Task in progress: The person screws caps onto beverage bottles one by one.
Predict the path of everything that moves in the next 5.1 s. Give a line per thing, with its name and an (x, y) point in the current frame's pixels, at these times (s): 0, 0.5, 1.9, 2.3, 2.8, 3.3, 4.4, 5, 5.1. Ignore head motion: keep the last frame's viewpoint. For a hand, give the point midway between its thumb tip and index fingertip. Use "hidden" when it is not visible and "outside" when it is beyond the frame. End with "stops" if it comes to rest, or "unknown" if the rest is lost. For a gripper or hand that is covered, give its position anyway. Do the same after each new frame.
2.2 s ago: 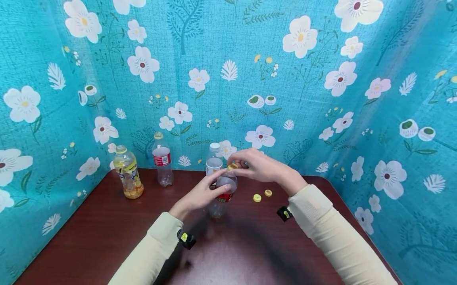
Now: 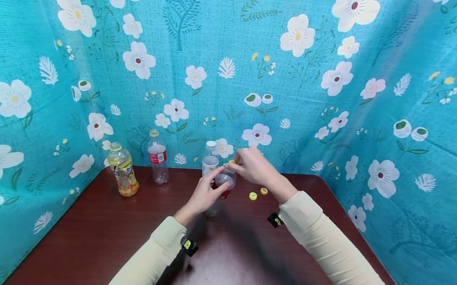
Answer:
clear plastic bottle with red label: (222, 188) (218, 187) (195, 160) (194, 157) stops
yellow bottle cap: (232, 163) (226, 162) (194, 138) (191, 135) stops
left hand: (233, 174) (228, 174) (198, 145) (197, 143) (198, 140) (192, 142) (159, 139) (162, 144) (164, 145)
right hand: (235, 168) (231, 166) (262, 185) (264, 188) (264, 191) (266, 196) (269, 195) (262, 189) (261, 187)

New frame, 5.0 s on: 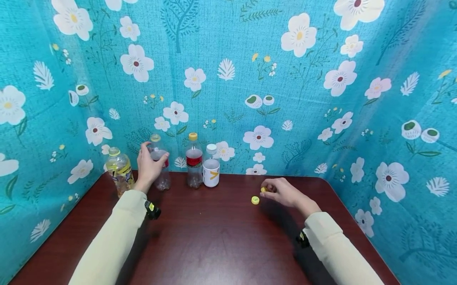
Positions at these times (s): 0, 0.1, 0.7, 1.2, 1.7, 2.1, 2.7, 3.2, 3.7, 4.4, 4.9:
clear plastic bottle with red barcode label: (160, 162) (161, 164) (176, 172) (184, 175) (194, 177) (205, 178) (220, 187) (227, 190) (231, 190) stops
yellow bottle cap: (264, 190) (261, 188) (253, 183) (250, 187) (250, 186) (252, 174) (243, 163) (244, 164) stops
left hand: (162, 147) (163, 149) (183, 157) (196, 162) (207, 167) (217, 166) (234, 173) (243, 177) (247, 179) (245, 181) (245, 182)
right hand: (265, 193) (263, 191) (254, 185) (250, 191) (251, 190) (253, 177) (245, 165) (246, 166) (248, 171) stops

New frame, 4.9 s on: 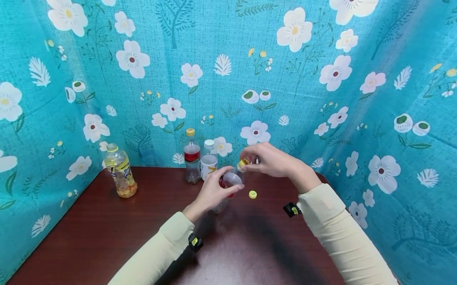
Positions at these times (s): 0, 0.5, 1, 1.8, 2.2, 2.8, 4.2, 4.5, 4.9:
right hand: (244, 167) (244, 168) (244, 168) (253, 166) (242, 159) (247, 162) (238, 166) (243, 166) (235, 165)

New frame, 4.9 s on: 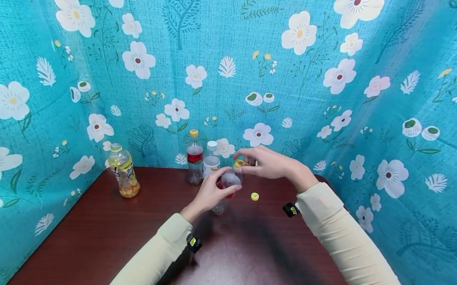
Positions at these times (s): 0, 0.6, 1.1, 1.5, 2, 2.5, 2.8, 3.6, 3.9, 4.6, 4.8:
clear plastic bottle with red barcode label: (228, 186) (228, 186) (226, 186) (231, 191) (230, 191) (230, 192) (230, 191) (223, 190) (211, 180) (206, 168) (206, 167)
yellow bottle cap: (239, 165) (239, 165) (240, 166) (239, 164) (238, 164) (236, 165) (238, 164) (225, 162) (212, 153) (206, 144) (205, 142)
left hand: (240, 177) (240, 177) (239, 178) (242, 180) (242, 180) (242, 179) (242, 179) (232, 176) (219, 166) (212, 155) (211, 154)
right hand: (239, 167) (240, 168) (241, 171) (240, 170) (239, 169) (241, 167) (238, 170) (234, 164) (248, 166) (257, 188) (255, 190)

